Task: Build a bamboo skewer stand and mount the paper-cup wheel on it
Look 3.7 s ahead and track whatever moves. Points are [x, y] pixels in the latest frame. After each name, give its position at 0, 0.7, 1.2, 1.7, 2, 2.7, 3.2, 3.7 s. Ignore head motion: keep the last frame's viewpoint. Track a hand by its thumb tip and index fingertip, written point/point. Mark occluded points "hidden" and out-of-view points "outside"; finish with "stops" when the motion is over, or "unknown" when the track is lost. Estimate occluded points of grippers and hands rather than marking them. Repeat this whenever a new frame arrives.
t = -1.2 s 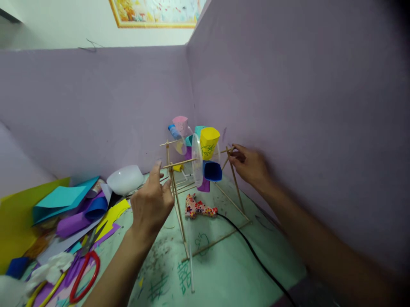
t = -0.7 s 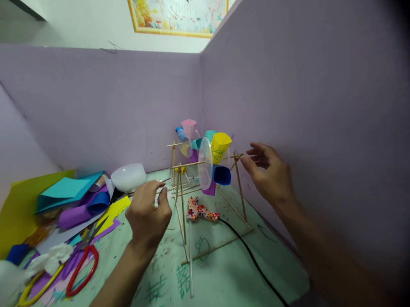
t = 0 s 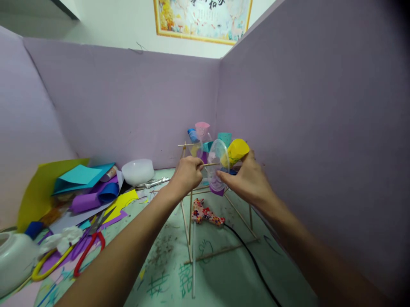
clear plastic wheel with colored paper cups and skewer axle: [224, 164] [223, 162] [225, 162] [225, 165] [226, 165] [231, 166] [227, 161] [251, 120]
left hand: [201, 166]/[204, 171] [200, 169]/[202, 176] [201, 167]/[204, 173] [203, 166]/[203, 163] [187, 164]/[183, 156] [195, 210]/[195, 206] [191, 211]/[194, 208] [184, 205]/[186, 200]
right hand: [218, 170]/[235, 151] [229, 172]/[228, 152] [224, 171]/[235, 146] [259, 164]/[257, 150] [262, 169]/[264, 151] [243, 171]/[243, 167] [240, 161]/[238, 156] [278, 129]/[275, 117]

